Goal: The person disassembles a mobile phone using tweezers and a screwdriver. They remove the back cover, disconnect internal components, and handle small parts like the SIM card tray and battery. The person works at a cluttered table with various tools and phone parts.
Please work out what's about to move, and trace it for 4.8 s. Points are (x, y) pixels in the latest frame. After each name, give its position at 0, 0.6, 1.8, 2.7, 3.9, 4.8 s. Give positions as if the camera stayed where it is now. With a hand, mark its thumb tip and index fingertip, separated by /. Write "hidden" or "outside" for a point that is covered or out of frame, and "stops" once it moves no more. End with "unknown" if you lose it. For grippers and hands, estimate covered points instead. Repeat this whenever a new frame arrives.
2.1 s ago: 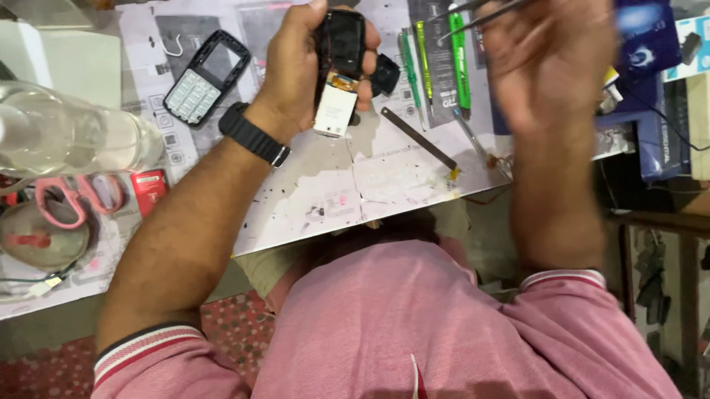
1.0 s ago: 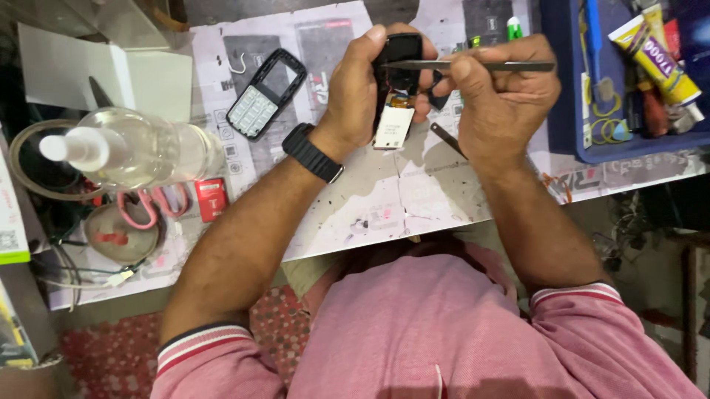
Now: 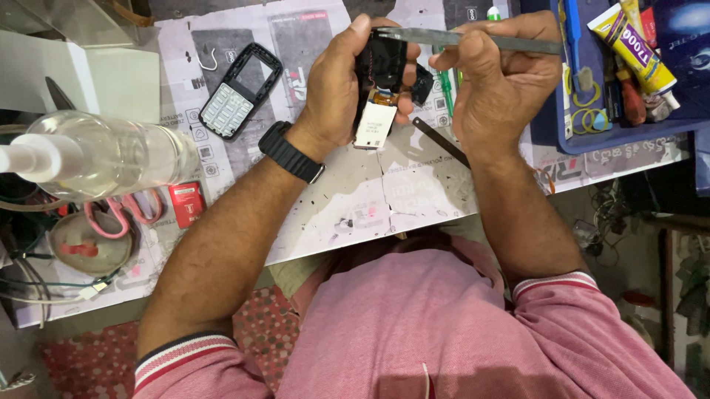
metal tweezers: (468, 40) (450, 58) (459, 57) (461, 60) (460, 59) (453, 72)
right hand: (476, 44)/(493, 31) (437, 60)/(472, 54) (455, 51)/(473, 52) (452, 56)/(478, 52) (448, 53)/(476, 50) (425, 62)/(454, 58)

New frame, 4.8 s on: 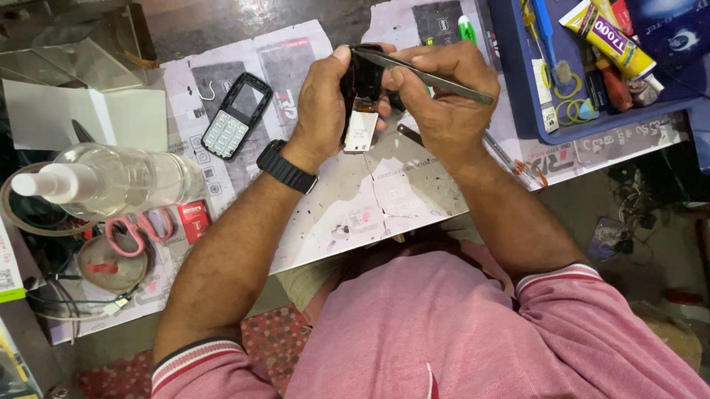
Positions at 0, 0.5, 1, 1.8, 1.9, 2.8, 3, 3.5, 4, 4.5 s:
opened black phone body with white display panel: (363, 98) (364, 100) (369, 100) (372, 105) stops
metal tweezers: (423, 76) (431, 63) (433, 76) (449, 64) (447, 72) (441, 83) (438, 83) (444, 79) (452, 66) (450, 67)
left hand: (338, 46)/(388, 50) (339, 49)/(388, 61) (348, 51)/(397, 54) (358, 54)/(401, 78) (356, 53)/(399, 74) (349, 53)/(399, 58) (350, 55)/(397, 58) (352, 55)/(400, 59) (361, 58)/(405, 65) (360, 55)/(404, 66)
right hand: (396, 71)/(421, 64) (413, 59)/(431, 55) (409, 65)/(426, 61) (419, 57)/(442, 55) (417, 61)/(441, 59) (406, 71)/(432, 66) (403, 71)/(431, 67) (412, 65)/(436, 65) (422, 59)/(443, 57) (419, 61)/(440, 56)

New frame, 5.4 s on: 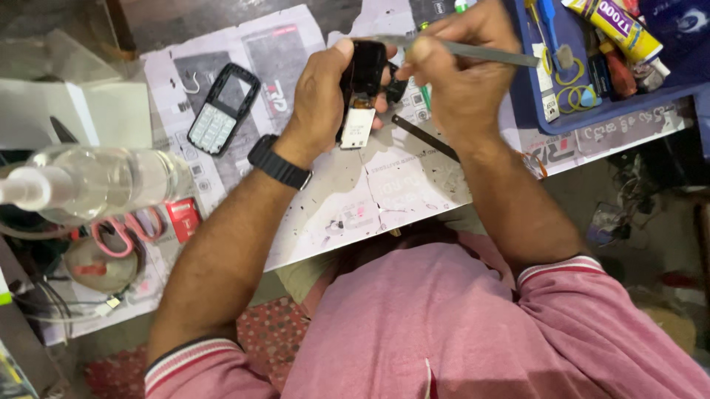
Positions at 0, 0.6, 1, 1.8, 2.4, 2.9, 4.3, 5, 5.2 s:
opened black phone body with white display panel: (362, 94) (346, 84) (336, 87) (339, 78) (347, 81) (346, 96) (364, 132) stops
metal tweezers: (464, 50) outside hidden hidden hidden (434, 43) (422, 58) (415, 58) (413, 57)
left hand: (341, 39)/(390, 51) (321, 29)/(372, 41) (305, 31)/(359, 40) (308, 21)/(359, 32) (314, 26)/(365, 37) (322, 41)/(379, 56) (361, 115)/(397, 104) (358, 101)/(395, 102) (359, 100)/(395, 101)
right hand: (422, 47)/(443, 38) (390, 23)/outside unknown

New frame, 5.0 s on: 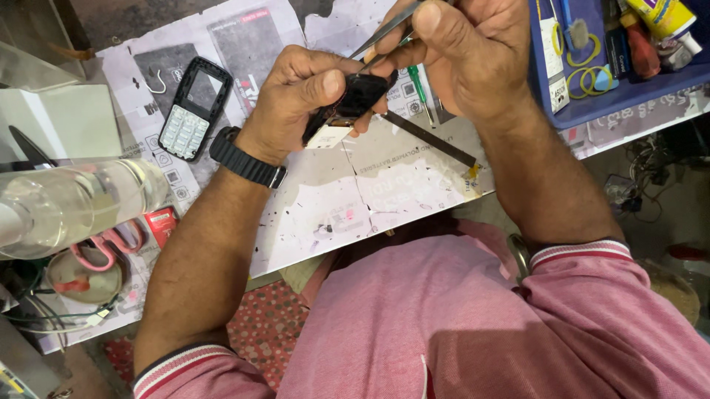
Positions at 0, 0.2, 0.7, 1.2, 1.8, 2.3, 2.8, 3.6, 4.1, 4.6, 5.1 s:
opened black phone body with white display panel: (343, 111) (344, 110) (346, 111) (345, 103) (330, 91) (329, 74) (324, 78) (334, 89) (336, 86) stops
metal tweezers: (397, 24) (396, 23) (399, 24) (387, 15) (418, 42) (403, 21) outside (424, 21) (400, 58) (415, 11) (417, 20)
left hand: (334, 80)/(378, 76) (334, 78)/(379, 75) (336, 78)/(377, 81) (333, 65)/(376, 69) (303, 21)/(360, 43) outside/(357, 30) (294, 11)/(354, 26) (305, 19)/(362, 35) (305, 15)/(358, 44) (302, 12)/(361, 35) (301, 11)/(362, 27)
right hand: (434, 8)/(410, 20) (432, 8)/(409, 22) (433, 10)/(409, 25) outside/(415, 8) (379, 42)/(397, 26) (369, 25)/outside (385, 12)/outside (379, 31)/(395, 8) (358, 50)/(374, 39) (381, 15)/(395, 2) (377, 27)/(388, 18)

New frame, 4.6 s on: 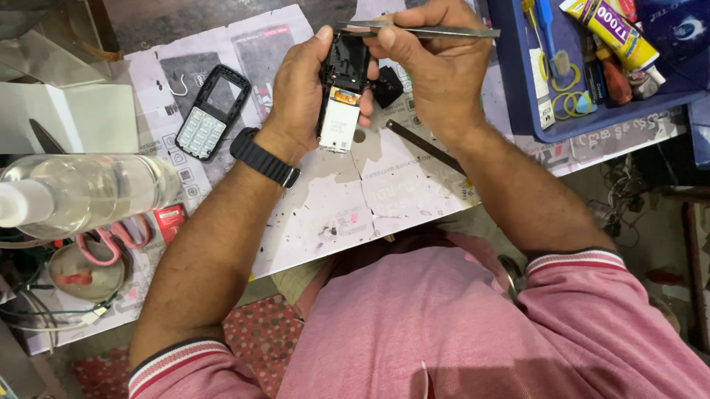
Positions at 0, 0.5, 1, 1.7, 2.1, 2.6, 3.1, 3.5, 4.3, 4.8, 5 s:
opened black phone body with white display panel: (344, 91) (343, 90) (343, 88) (349, 91) (352, 94) (351, 94) (351, 93) (351, 95) (351, 86) (354, 83) (356, 82)
metal tweezers: (419, 30) (422, 36) (423, 33) (426, 34) (427, 34) (430, 33) (431, 32) (441, 27) (454, 5) (446, 25) (438, 30)
left hand: (321, 26)/(371, 50) (321, 25)/(371, 44) (317, 27)/(369, 35) (323, 31)/(376, 34) (329, 34)/(380, 39) (332, 33)/(381, 41) (329, 31)/(378, 39) (329, 33)/(376, 56) (325, 18)/(377, 38) (324, 22)/(374, 26) (328, 24)/(378, 24)
right hand: (390, 32)/(403, 22) (387, 40)/(397, 34) (394, 52)/(400, 30) (390, 42)/(399, 26) (390, 43)/(395, 37) (397, 43)/(403, 33) (401, 40)/(404, 31) (405, 34)/(413, 29) (407, 21)/outside (400, 29)/(408, 19) (394, 32)/(400, 25)

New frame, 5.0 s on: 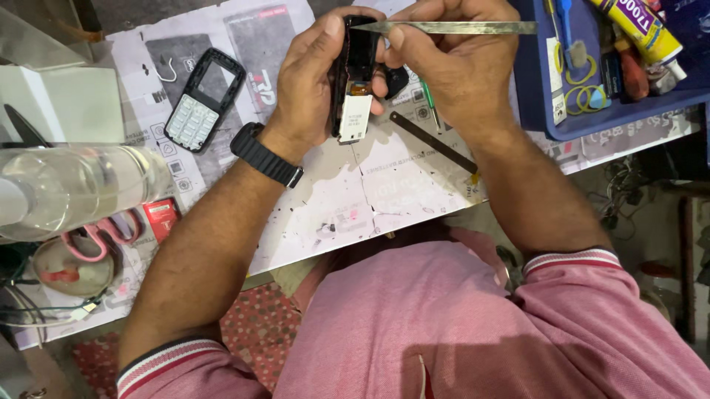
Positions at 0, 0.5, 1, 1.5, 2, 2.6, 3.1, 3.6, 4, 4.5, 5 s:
opened black phone body with white display panel: (355, 80) (361, 82) (363, 83) (364, 82) (365, 84) (368, 87) (367, 88) (368, 88) (362, 86) stops
metal tweezers: (444, 28) (447, 28) (455, 28) (464, 22) (453, 27) (460, 24) (460, 22) (457, 23) (465, 22) (454, 15) (445, 33)
left hand: (327, 18)/(379, 18) (336, 23)/(381, 20) (342, 30)/(384, 22) (337, 27)/(382, 19) (342, 31)/(385, 23) (350, 35)/(388, 29) (351, 40)/(390, 30) (353, 39)/(390, 32) (342, 28)/(387, 28) (336, 20)/(385, 35) (337, 20)/(384, 40)
right hand: (397, 27)/(404, 20) (399, 27)/(406, 27) (404, 24)/(410, 37) (416, 25)/(429, 23) (404, 27)/(412, 39) (409, 26)/(417, 40) (409, 27)/(411, 40) (409, 29)/(413, 40) (416, 25)/(415, 25) (409, 23)/(418, 11) (397, 36)/(411, 20)

